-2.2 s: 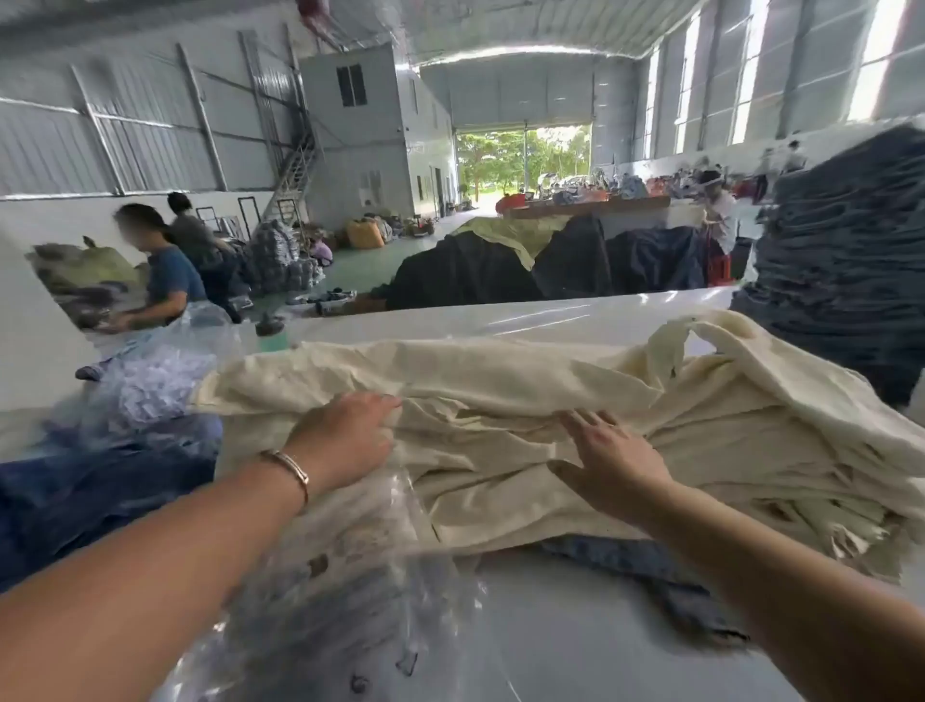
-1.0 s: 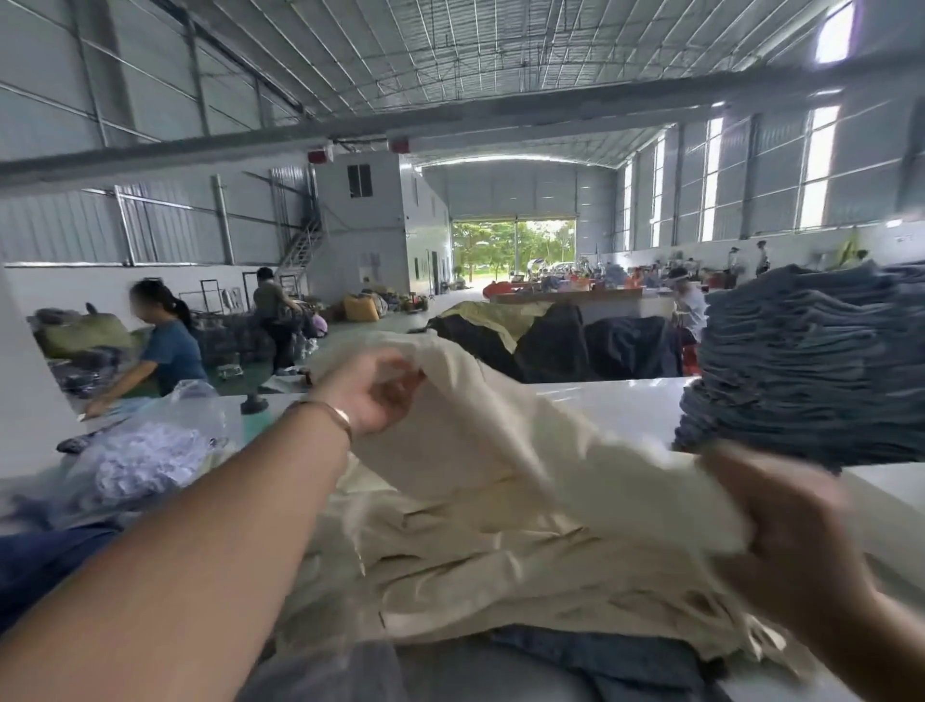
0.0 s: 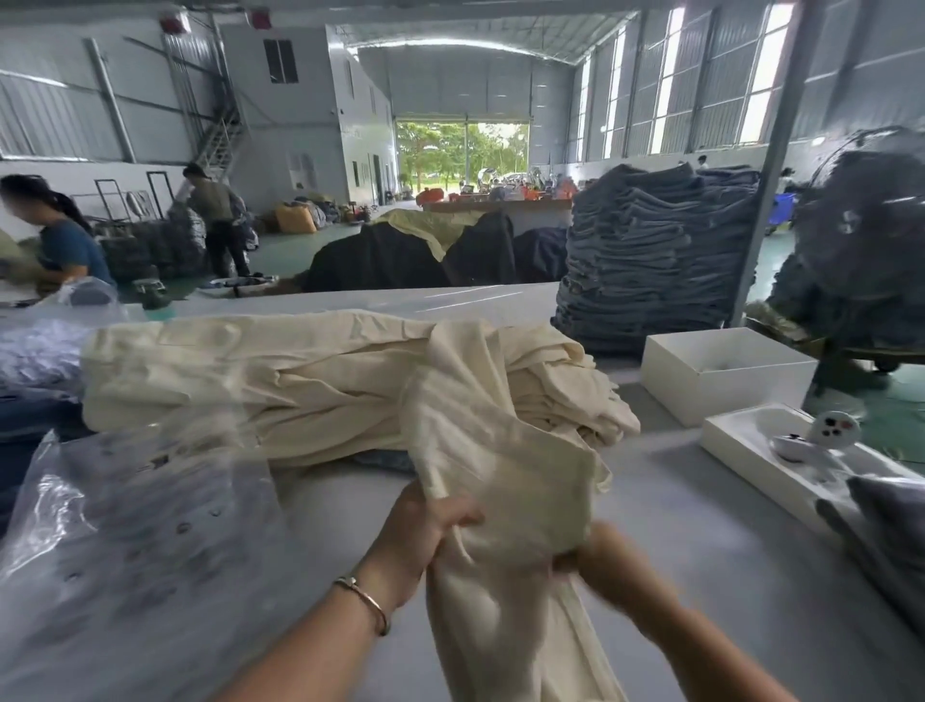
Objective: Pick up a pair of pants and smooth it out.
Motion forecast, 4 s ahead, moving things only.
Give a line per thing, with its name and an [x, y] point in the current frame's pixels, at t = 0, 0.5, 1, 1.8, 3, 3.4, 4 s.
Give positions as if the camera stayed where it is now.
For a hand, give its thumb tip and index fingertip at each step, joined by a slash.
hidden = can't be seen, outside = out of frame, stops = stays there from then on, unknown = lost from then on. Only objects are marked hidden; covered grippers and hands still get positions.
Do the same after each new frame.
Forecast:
cream pants: [499, 507] [397, 609] [433, 692] [526, 617] [449, 544] [323, 570] [645, 478]
left hand: [479, 514]/[489, 502] outside/[394, 612] outside/[357, 536] outside/[419, 606] [313, 376]/[363, 356] [73, 296]/[122, 299] [470, 370]/[479, 381]
right hand: [550, 567]/[543, 558] [342, 665]/[341, 626] [464, 685]/[423, 663] [581, 429]/[540, 392] [556, 427]/[538, 424] [412, 609]/[388, 557] [832, 121]/[729, 204]

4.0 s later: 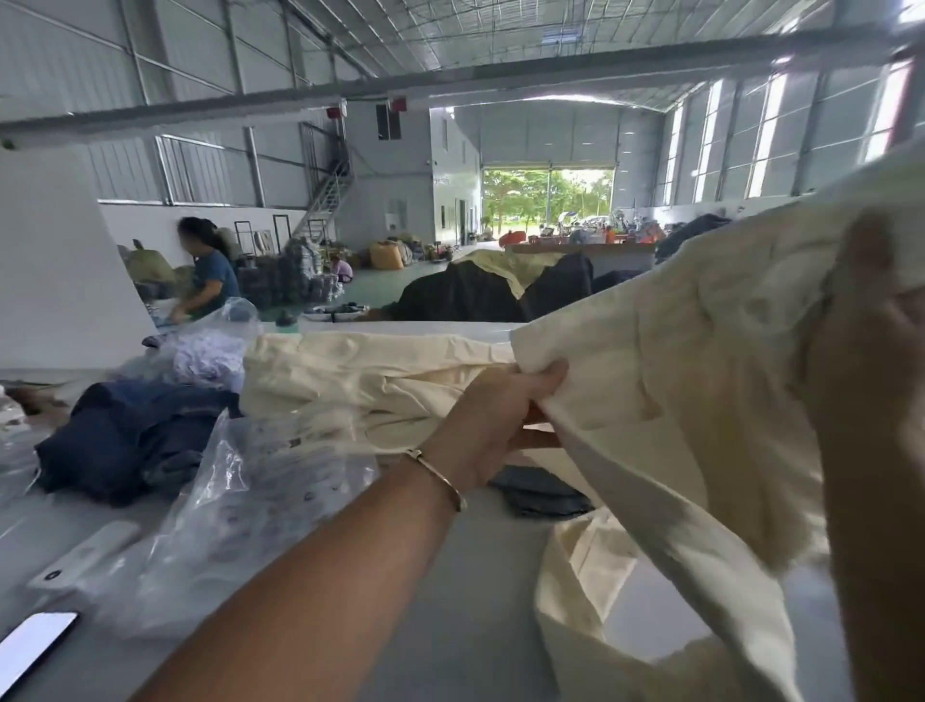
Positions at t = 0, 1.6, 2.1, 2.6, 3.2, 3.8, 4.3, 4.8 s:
cream pants: [701, 463] [503, 577] [541, 536] [558, 501] [486, 520] [516, 627] [515, 559] [515, 667]
left hand: [564, 371]/[569, 380] [381, 385]/[397, 378] [430, 397]/[449, 383] [321, 437]/[336, 417] [309, 433]/[332, 416] [297, 535]/[302, 509] [291, 531]/[281, 546] [287, 625]/[277, 627]
right hand: [827, 208]/[771, 257] [492, 685]/[488, 623] [557, 616]/[545, 605] [649, 497]/[664, 485] [570, 568]/[572, 536] [567, 684]/[557, 601] [648, 602]/[646, 558] [539, 626]/[560, 605]

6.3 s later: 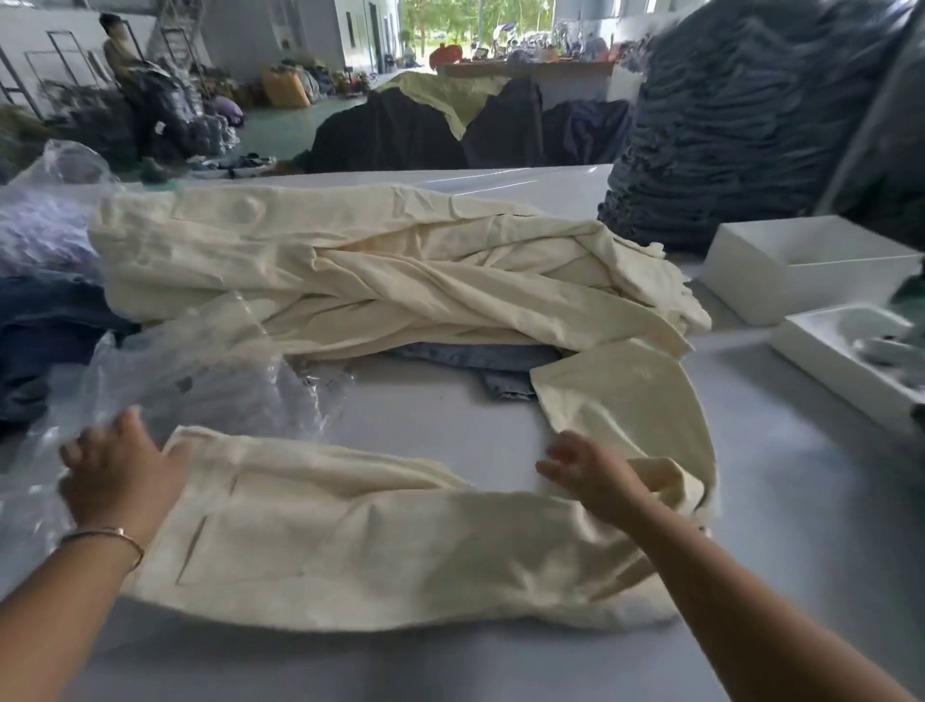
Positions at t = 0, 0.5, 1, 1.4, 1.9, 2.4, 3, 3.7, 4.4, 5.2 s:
cream pants: [484, 550] [491, 536] [564, 536] [685, 535] [595, 536] [577, 485] [553, 502] [509, 463] [537, 531] [643, 467]
left hand: [186, 439]/[141, 425] [668, 577]/[624, 480] [642, 557]/[642, 509] [669, 572]/[632, 513] [533, 520]/[537, 510] [507, 500]/[475, 472] [402, 445]/[398, 435] [518, 530]/[502, 496] [515, 591]/[484, 580] [610, 499]/[609, 461]
right hand: [538, 460]/[549, 464] [677, 463]/[694, 472] [871, 437]/[804, 433] outside [784, 530]/[782, 450] [693, 439]/[693, 402] [815, 253]/[811, 248] [727, 487]/[708, 459] [815, 556]/[806, 551] outside/[915, 327]

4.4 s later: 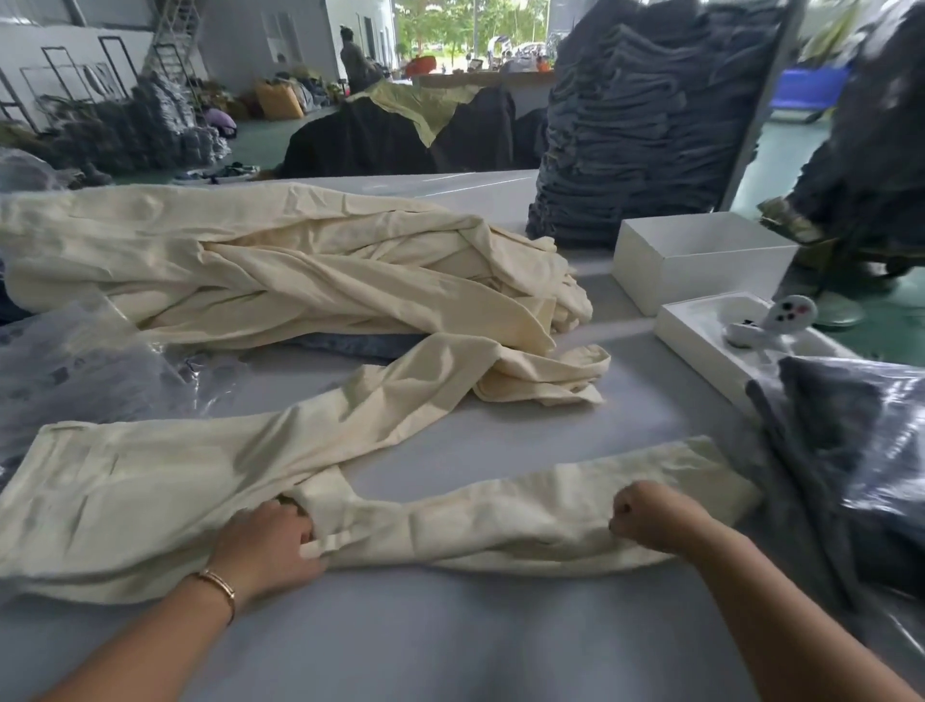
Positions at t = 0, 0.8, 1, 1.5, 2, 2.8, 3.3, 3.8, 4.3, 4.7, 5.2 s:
cream pants: [354, 499] [396, 429] [384, 490] [380, 488] [376, 484] [378, 504] [387, 496] [385, 488] [364, 479] [357, 461] [399, 504]
left hand: [327, 554]/[305, 546] [378, 460]/[390, 427] [404, 595]/[437, 554] [369, 561]/[369, 502] [345, 536]/[349, 476] [347, 536]/[345, 475] [336, 550]/[336, 474] [387, 448]/[369, 430] [304, 385]/[301, 384] [264, 338]/[256, 339] [311, 576]/[290, 574]
right hand: [613, 521]/[614, 518] [687, 344]/[665, 301] [648, 485]/[623, 456] [679, 436]/[701, 429] [647, 429]/[634, 420] [637, 455]/[634, 417] [611, 452]/[622, 419] [552, 436]/[557, 440] [541, 382]/[544, 373] [671, 277]/[672, 235] [709, 487]/[689, 465]

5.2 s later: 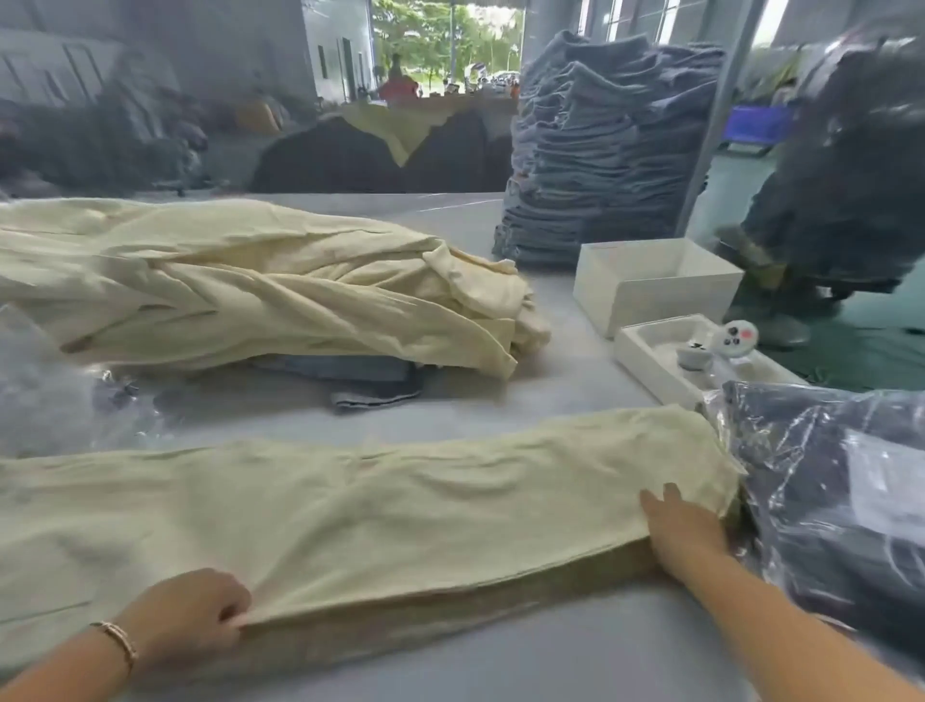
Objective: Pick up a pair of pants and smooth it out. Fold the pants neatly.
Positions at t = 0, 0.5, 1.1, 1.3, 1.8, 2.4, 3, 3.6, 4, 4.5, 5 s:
cream pants: [347, 536] [354, 532] [365, 548] [355, 549] [327, 559] [337, 515] [335, 503] [341, 506] [361, 513] [366, 525] [347, 515]
left hand: [243, 620]/[219, 619] [262, 610]/[285, 583] [243, 561]/[234, 570] [272, 483]/[267, 453] [259, 530]/[253, 504] [267, 446]/[220, 452] [305, 550]/[313, 511] [218, 596]/[218, 585] [208, 612]/[204, 614] [191, 632]/[189, 631] [465, 565]/[469, 517]
right hand: [657, 511]/[639, 488] [625, 539]/[622, 510] [575, 494]/[559, 488] [453, 451]/[454, 422] [405, 486]/[432, 473] [434, 411]/[442, 409] [377, 530]/[390, 500] [515, 524]/[506, 506] [542, 520]/[523, 511] [562, 572]/[531, 535] [613, 549]/[595, 519]

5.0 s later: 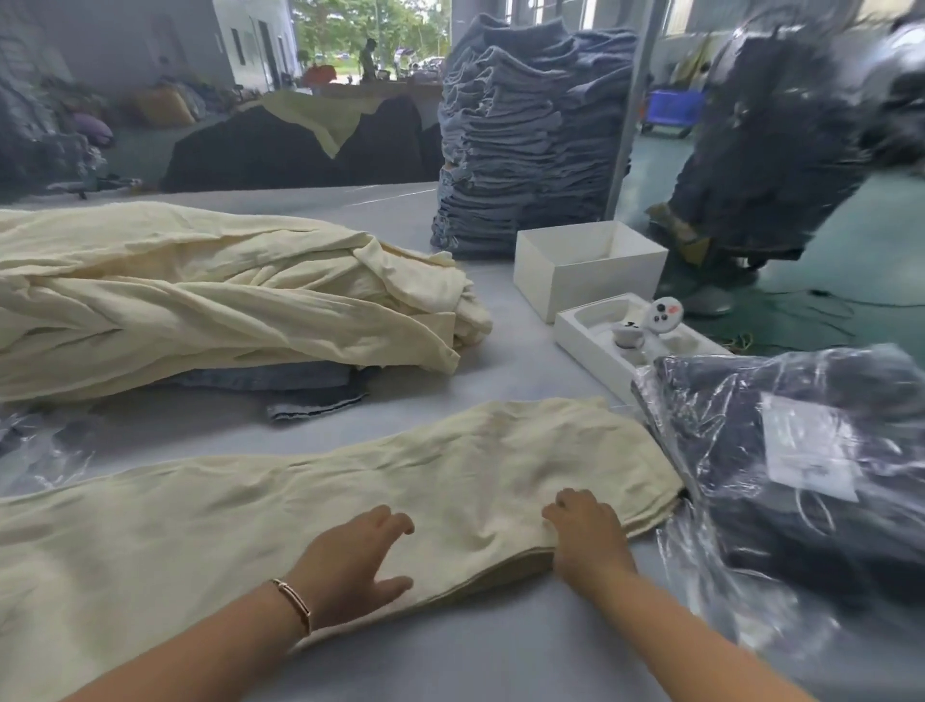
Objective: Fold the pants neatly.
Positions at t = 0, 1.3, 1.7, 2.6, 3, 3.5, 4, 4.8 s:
cream pants: [289, 536] [426, 480] [423, 477] [429, 481] [441, 487] [419, 489] [412, 496] [428, 511]
left hand: [415, 571]/[417, 521] [595, 437]/[588, 444] [622, 439]/[602, 434] [623, 428]/[624, 436] [625, 433]/[628, 450] [610, 431]/[602, 448] [616, 440]/[611, 455] [555, 413]/[551, 427]
right hand: [561, 532]/[543, 505] [638, 474]/[630, 444] [642, 442]/[656, 435] [634, 433]/[632, 429] [631, 433]/[628, 431] [593, 448]/[604, 439] [598, 454]/[622, 461] [564, 526]/[566, 519]

